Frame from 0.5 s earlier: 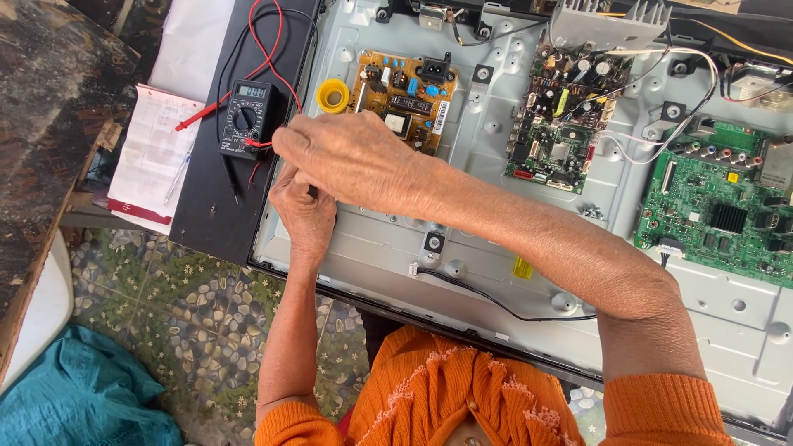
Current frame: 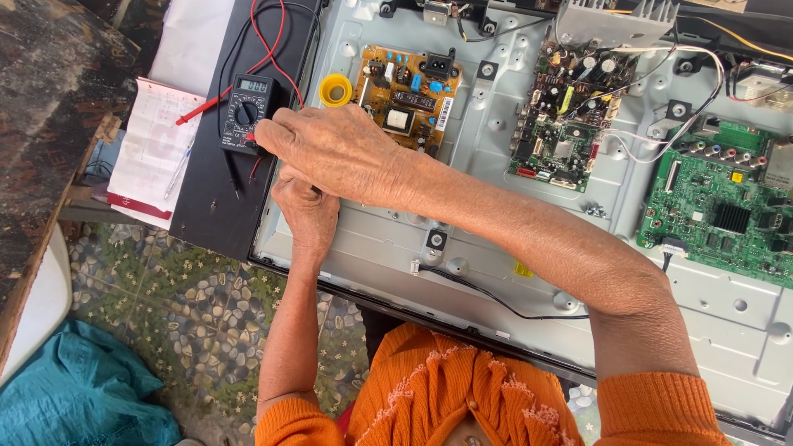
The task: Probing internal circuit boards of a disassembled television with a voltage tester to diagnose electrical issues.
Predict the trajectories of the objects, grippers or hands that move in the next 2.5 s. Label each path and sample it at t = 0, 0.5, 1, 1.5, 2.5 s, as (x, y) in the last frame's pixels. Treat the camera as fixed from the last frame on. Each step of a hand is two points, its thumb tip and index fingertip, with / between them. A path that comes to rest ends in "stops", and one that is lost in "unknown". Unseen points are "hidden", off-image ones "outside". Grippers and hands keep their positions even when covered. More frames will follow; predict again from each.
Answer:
left hand: (334, 163)/(326, 195) (331, 160)/(337, 158) (338, 172)/(331, 158) (331, 172)/(330, 156) (336, 172)/(329, 181)
right hand: (291, 149)/(278, 141) (293, 144)/(283, 123) (301, 134)/(280, 129) (287, 137)/(292, 126) (276, 146)/(280, 126)

